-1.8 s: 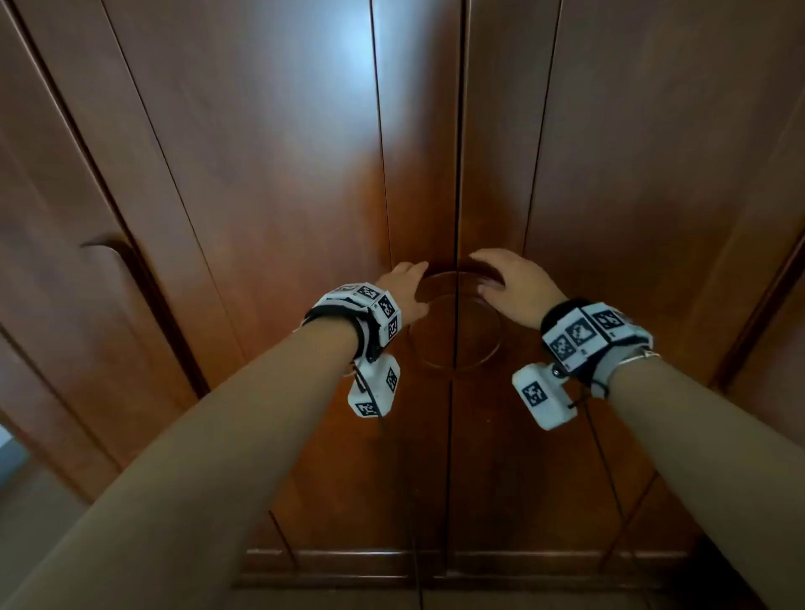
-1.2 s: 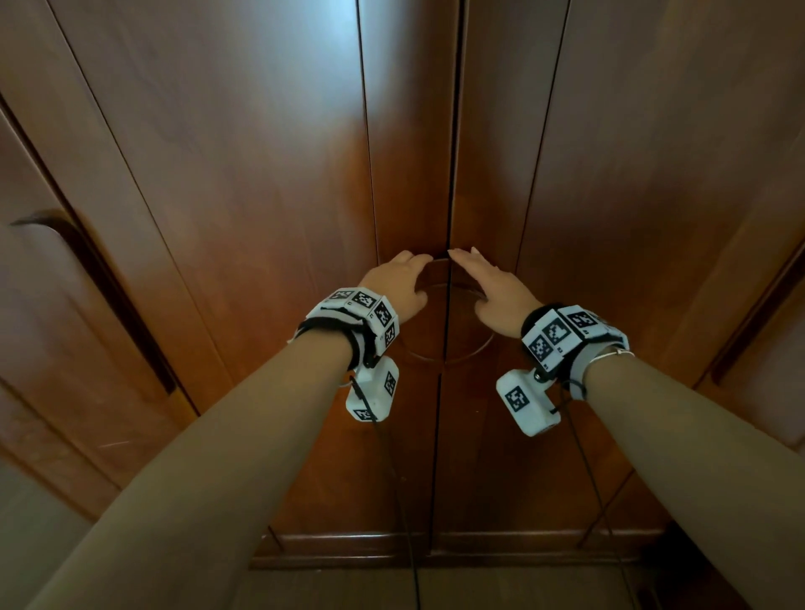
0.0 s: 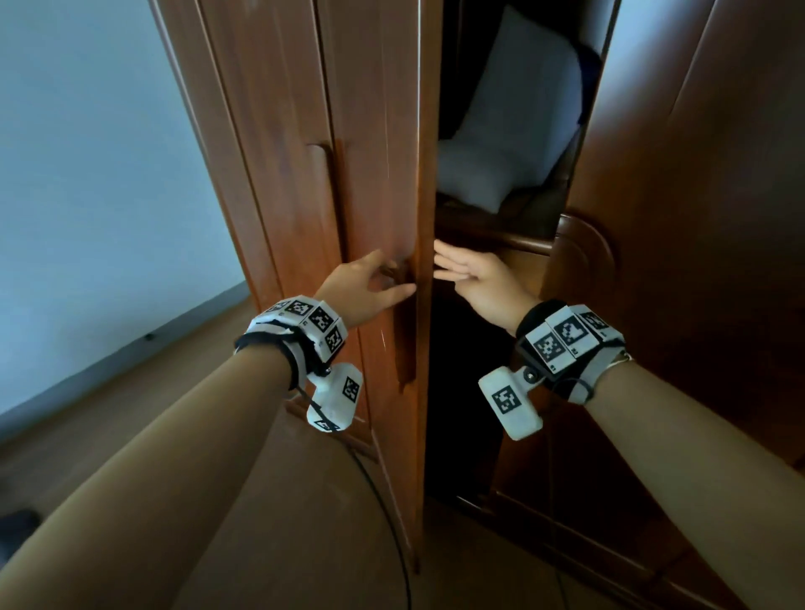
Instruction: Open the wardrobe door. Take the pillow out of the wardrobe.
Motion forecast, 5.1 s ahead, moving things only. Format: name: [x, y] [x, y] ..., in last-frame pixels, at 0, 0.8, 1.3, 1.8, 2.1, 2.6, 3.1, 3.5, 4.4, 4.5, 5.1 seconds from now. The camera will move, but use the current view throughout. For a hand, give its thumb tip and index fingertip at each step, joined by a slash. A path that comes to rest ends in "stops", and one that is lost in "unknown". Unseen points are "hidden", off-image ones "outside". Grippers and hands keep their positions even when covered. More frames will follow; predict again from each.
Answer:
brown wooden wardrobe door: [387, 226] [256, 245] [249, 252] [242, 220] stops
white pillow with navy stripe: [516, 119] [516, 119] [516, 119] [516, 119] [516, 119] [516, 119] [516, 119] [510, 123] [466, 140] [450, 155] [410, 189]
left hand: [411, 286]/[396, 270] [171, 262]/[159, 278] [125, 242]/[115, 252] [137, 217]/[129, 224] [243, 209]/[242, 216] [374, 176]/[371, 183] [422, 152]/[420, 156] [457, 138]/[434, 138] [413, 136]/[412, 132] [405, 138]/[405, 133] [351, 169]/[347, 164]
right hand: [462, 288]/[435, 246] [291, 307]/[257, 289] [283, 296]/[259, 287] [291, 287]/[267, 285] [341, 278]/[319, 276] [449, 212]/[432, 208] [483, 167]/[477, 167] [488, 160]/[501, 173] [461, 165]/[465, 155] [458, 166]/[465, 156] [408, 195]/[413, 178]

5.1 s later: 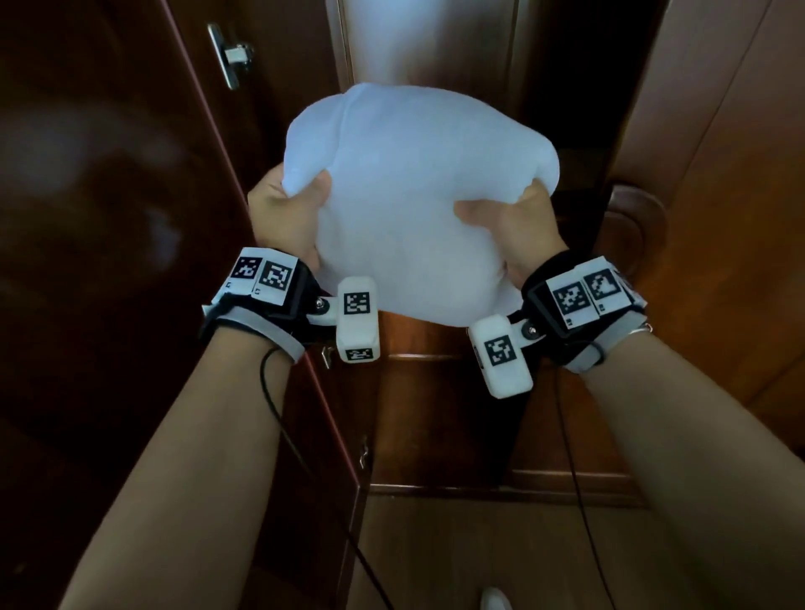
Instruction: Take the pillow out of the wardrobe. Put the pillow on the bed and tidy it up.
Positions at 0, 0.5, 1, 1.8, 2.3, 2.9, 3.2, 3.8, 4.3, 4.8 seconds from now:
white pillow with navy stripe: [415, 195] [420, 282] [381, 347] [652, 581] outside hidden hidden hidden hidden hidden
left hand: [329, 186]/[328, 180] [313, 248]/[313, 233] [270, 295]/[267, 277] [557, 456]/[556, 421] outside unknown
right hand: [454, 211]/[464, 184] [466, 310]/[472, 279] [432, 398]/[439, 358] outside outside unknown

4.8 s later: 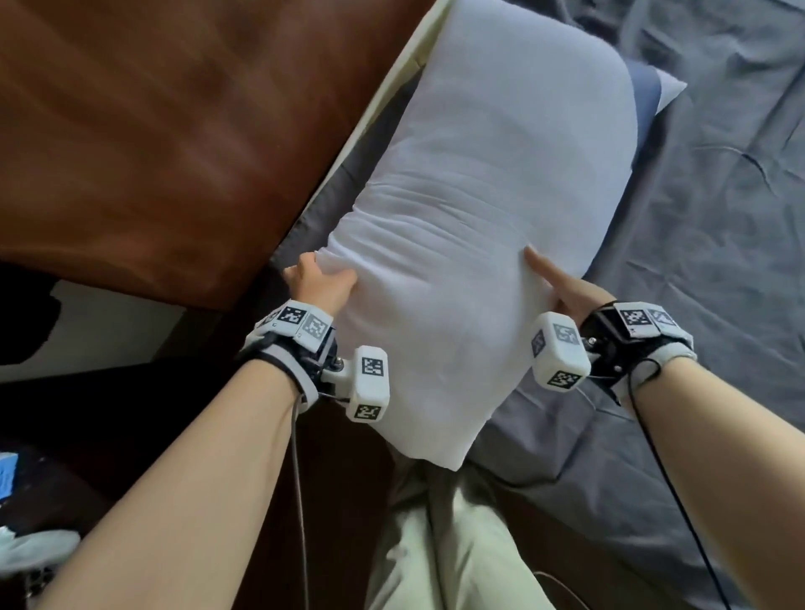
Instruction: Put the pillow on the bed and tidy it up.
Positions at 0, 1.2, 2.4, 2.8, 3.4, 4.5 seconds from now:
white pillow with navy stripe: [484, 220] [570, 191] [570, 177] [568, 179] [569, 178] [549, 181]
gray bed sheet: [704, 252] [704, 252] [704, 252] [704, 252] [692, 244] [672, 232]
left hand: [351, 277]/[326, 260] [393, 187]/[378, 170] [396, 181]/[376, 160] [406, 161]/[380, 127] [391, 164]/[381, 163] [332, 208]/[326, 207]
right hand: [518, 248]/[511, 289] [584, 210]/[586, 220] [474, 187]/[523, 127] [475, 189]/[521, 131] [478, 191]/[522, 130] [476, 197]/[496, 151]

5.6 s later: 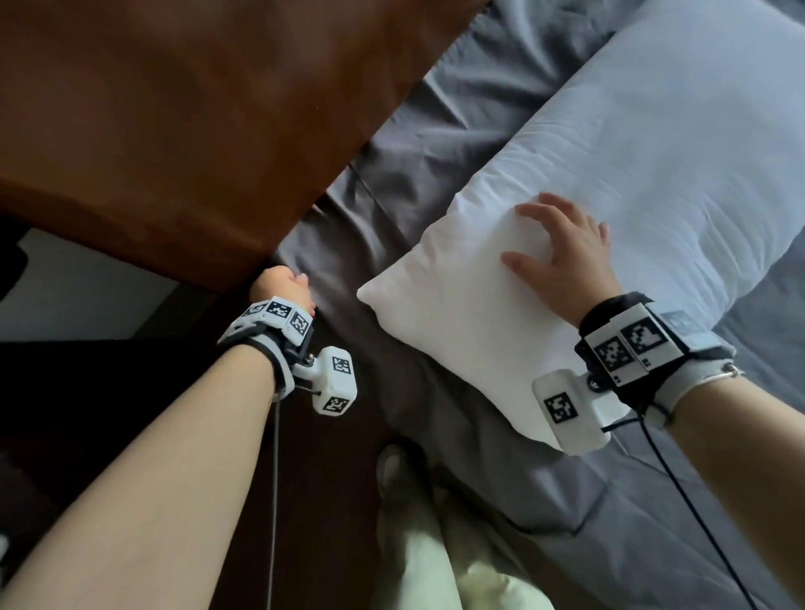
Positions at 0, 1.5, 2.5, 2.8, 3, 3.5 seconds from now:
white pillow with navy stripe: [604, 208] [629, 152] [561, 132] [549, 153] [539, 161] [525, 174]
gray bed sheet: [616, 491] [794, 257] stops
left hand: [295, 278]/[302, 304] [472, 176]/[459, 156] [369, 191]/[315, 166] [365, 217]/[317, 250] [362, 246]/[331, 263] [374, 283]/[333, 300]
right hand: [506, 251]/[518, 207] [661, 231]/[672, 197] [549, 252]/[523, 259] [503, 294]/[500, 290] [495, 299]/[491, 303] [519, 274]/[592, 202]

